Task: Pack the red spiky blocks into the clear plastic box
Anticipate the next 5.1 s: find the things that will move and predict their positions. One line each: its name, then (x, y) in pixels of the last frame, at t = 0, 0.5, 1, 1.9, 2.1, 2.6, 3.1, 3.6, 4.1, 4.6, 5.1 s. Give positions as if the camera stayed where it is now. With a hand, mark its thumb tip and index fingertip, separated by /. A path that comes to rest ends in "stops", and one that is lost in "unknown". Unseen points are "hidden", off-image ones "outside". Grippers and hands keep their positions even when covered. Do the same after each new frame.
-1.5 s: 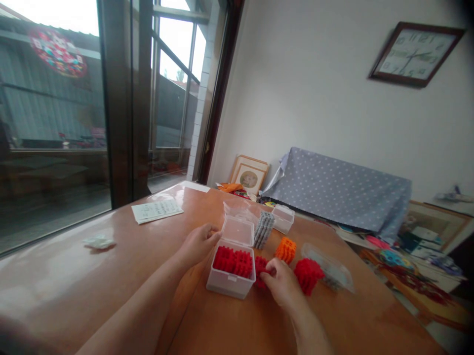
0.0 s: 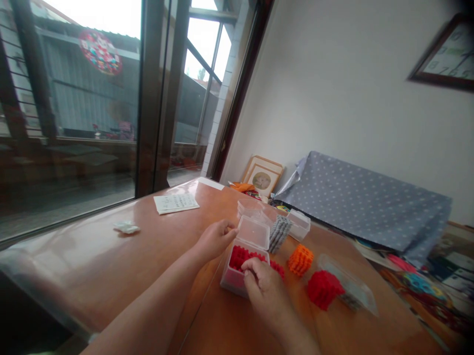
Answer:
red spiky block: hidden hidden (278, 267) (278, 266) (275, 269) (275, 270) (275, 269) (274, 257) (245, 260) (240, 266) (242, 265)
left hand: (237, 231)/(235, 232) (237, 231)/(236, 233) (237, 231)/(235, 232) (238, 232)/(235, 233) (238, 233)/(236, 233) (239, 233)/(236, 234) (239, 233)/(236, 235) (236, 233)/(236, 236) (239, 246)/(244, 250) (238, 258)/(244, 266) (237, 259)/(244, 265)
right hand: (249, 273)/(241, 274) (251, 271)/(243, 271) (292, 263)/(288, 260) (278, 272)/(282, 266) (281, 272)/(283, 272) (275, 281)/(281, 278) (277, 281)/(283, 282) (284, 260)/(285, 264) (255, 266)/(250, 267) (251, 273)/(243, 273) (255, 273)/(246, 268)

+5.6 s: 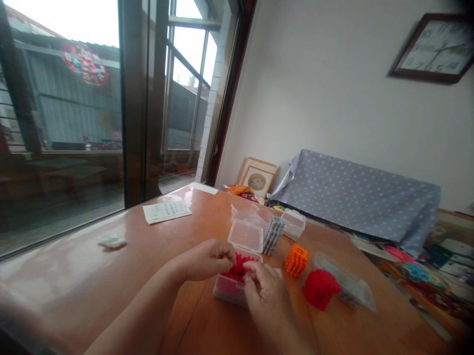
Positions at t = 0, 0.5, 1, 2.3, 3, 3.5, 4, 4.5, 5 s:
red spiky block: hidden hidden hidden hidden (274, 272) (269, 269) (255, 271) (252, 274) (251, 273)
left hand: (228, 266)/(234, 272) (227, 272)/(235, 271) (227, 267)/(234, 267) (232, 249)/(232, 253) (234, 248)/(232, 253) (237, 252)/(235, 256) (242, 260)/(242, 263) (243, 268)/(246, 270) (241, 270)/(245, 275)

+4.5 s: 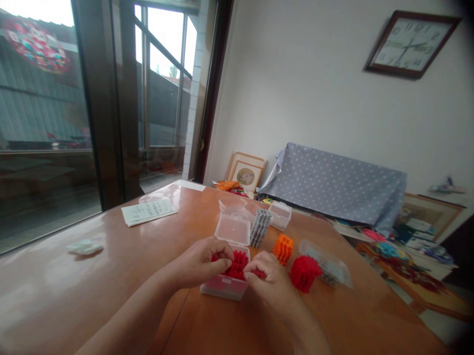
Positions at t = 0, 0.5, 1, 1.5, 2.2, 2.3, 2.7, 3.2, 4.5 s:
red spiky block: hidden hidden hidden hidden (259, 263) (259, 263) (259, 263) (260, 262) (222, 265)
left hand: (228, 263)/(231, 264) (226, 265)/(230, 270) (231, 267)/(234, 272) (240, 271)/(236, 276) (233, 246)/(225, 261) (230, 243)/(224, 257) (226, 238)/(222, 252) (224, 238)/(217, 251) (216, 228)/(216, 241)
right hand: (250, 274)/(247, 281) (249, 276)/(246, 285) (244, 278)/(240, 279) (247, 279)/(238, 264) (267, 254)/(264, 246) (272, 251)/(270, 245) (262, 259)/(268, 254) (259, 263)/(266, 262) (235, 265)/(229, 264)

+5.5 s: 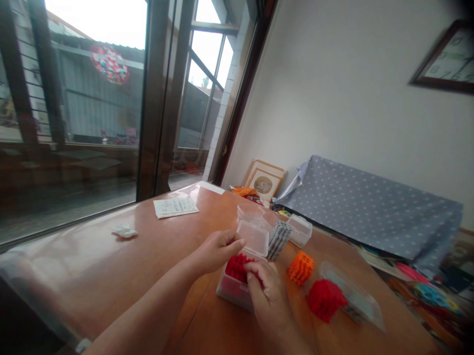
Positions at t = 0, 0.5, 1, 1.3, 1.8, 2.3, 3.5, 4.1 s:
red spiky block: hidden (275, 283) (276, 284) (277, 284) (274, 269) (255, 279) (250, 278) (249, 279)
left hand: (244, 242)/(238, 253) (245, 243)/(238, 255) (246, 243)/(239, 253) (245, 245)/(240, 254) (242, 241)/(239, 247) (237, 242)/(235, 239) (231, 246)/(235, 240) (232, 246)/(236, 240)
right hand: (252, 276)/(243, 273) (289, 276)/(283, 265) unknown

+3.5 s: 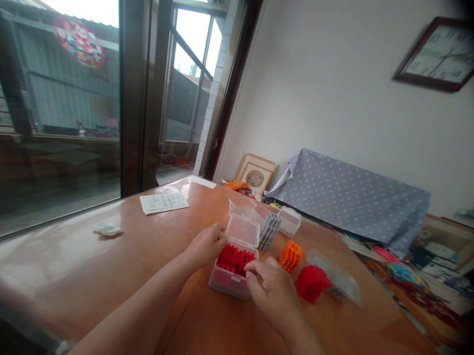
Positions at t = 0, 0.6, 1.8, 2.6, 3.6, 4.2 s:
left hand: (222, 239)/(226, 233) (223, 239)/(227, 234) (224, 239)/(227, 233) (228, 247)/(228, 233) (225, 229)/(225, 227) (219, 216)/(228, 228)
right hand: (252, 274)/(246, 277) (248, 270)/(247, 283) (263, 261)/(253, 265) (261, 262)/(252, 253) (282, 252)/(275, 250) (278, 250)/(263, 254)

